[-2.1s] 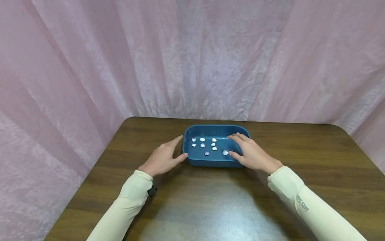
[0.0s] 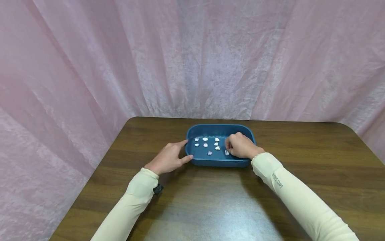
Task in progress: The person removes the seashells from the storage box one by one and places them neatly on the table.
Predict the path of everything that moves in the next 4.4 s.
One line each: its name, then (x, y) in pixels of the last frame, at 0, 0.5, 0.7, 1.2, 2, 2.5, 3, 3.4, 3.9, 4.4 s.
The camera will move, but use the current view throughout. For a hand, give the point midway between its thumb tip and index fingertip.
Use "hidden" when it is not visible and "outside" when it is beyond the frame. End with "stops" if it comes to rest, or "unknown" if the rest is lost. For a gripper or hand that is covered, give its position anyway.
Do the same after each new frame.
large white seashell: (227, 153) (226, 151) (225, 151) (223, 155) (220, 159) (212, 171) (205, 178) (202, 180) stops
right hand: (227, 150) (225, 148) (221, 148) (219, 153) (215, 158) (208, 170) (201, 176) (200, 179) stops

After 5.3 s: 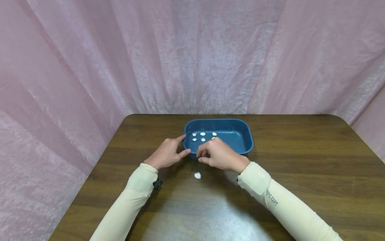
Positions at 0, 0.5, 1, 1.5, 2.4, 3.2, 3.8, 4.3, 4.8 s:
purple seashell: (207, 147) (207, 147) (207, 147) (207, 147) (207, 148) (211, 144) (214, 146) (213, 152) (212, 161)
right hand: (197, 158) (209, 145) (209, 146) (204, 146) (204, 147) (209, 141) (212, 145) (210, 151) (208, 160)

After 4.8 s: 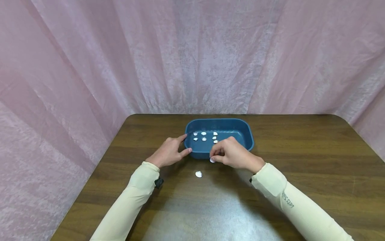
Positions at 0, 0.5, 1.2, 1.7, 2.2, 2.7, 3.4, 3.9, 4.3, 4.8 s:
purple seashell: (212, 160) (212, 167) (209, 175) stops
right hand: (209, 160) (208, 166) (206, 174) (204, 174) (203, 173) (203, 172) (209, 156) (212, 144) (213, 138) (214, 141)

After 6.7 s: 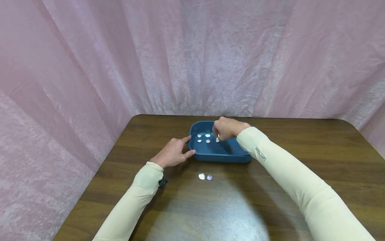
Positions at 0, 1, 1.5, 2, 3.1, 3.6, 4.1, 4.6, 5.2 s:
small white seashell: (218, 139) (225, 153) (226, 163) (221, 173) (219, 177) stops
right hand: (215, 139) (223, 154) (224, 164) (220, 174) (219, 178) stops

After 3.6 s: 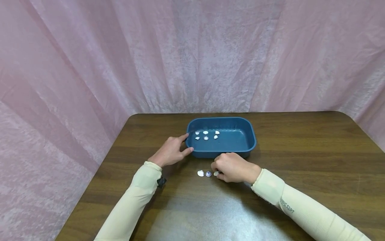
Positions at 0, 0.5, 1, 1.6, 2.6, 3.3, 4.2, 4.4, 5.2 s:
right hand: (217, 175) (216, 174) (216, 175) (215, 174) (213, 138) (216, 130) (213, 132) (214, 133) (216, 130)

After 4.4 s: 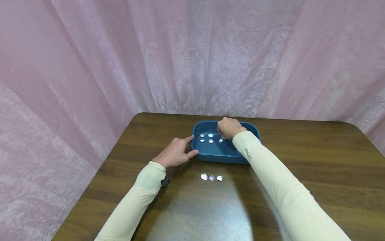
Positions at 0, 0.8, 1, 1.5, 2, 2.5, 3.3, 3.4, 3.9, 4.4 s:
small white seashell: (223, 137) (223, 135) (223, 133) (223, 134) (222, 137) (226, 146) (230, 165) (229, 168) (230, 174) (230, 178)
right hand: (220, 136) (222, 134) (221, 132) (219, 132) (219, 135) (223, 145) (227, 164) (227, 166) (229, 172) (230, 175)

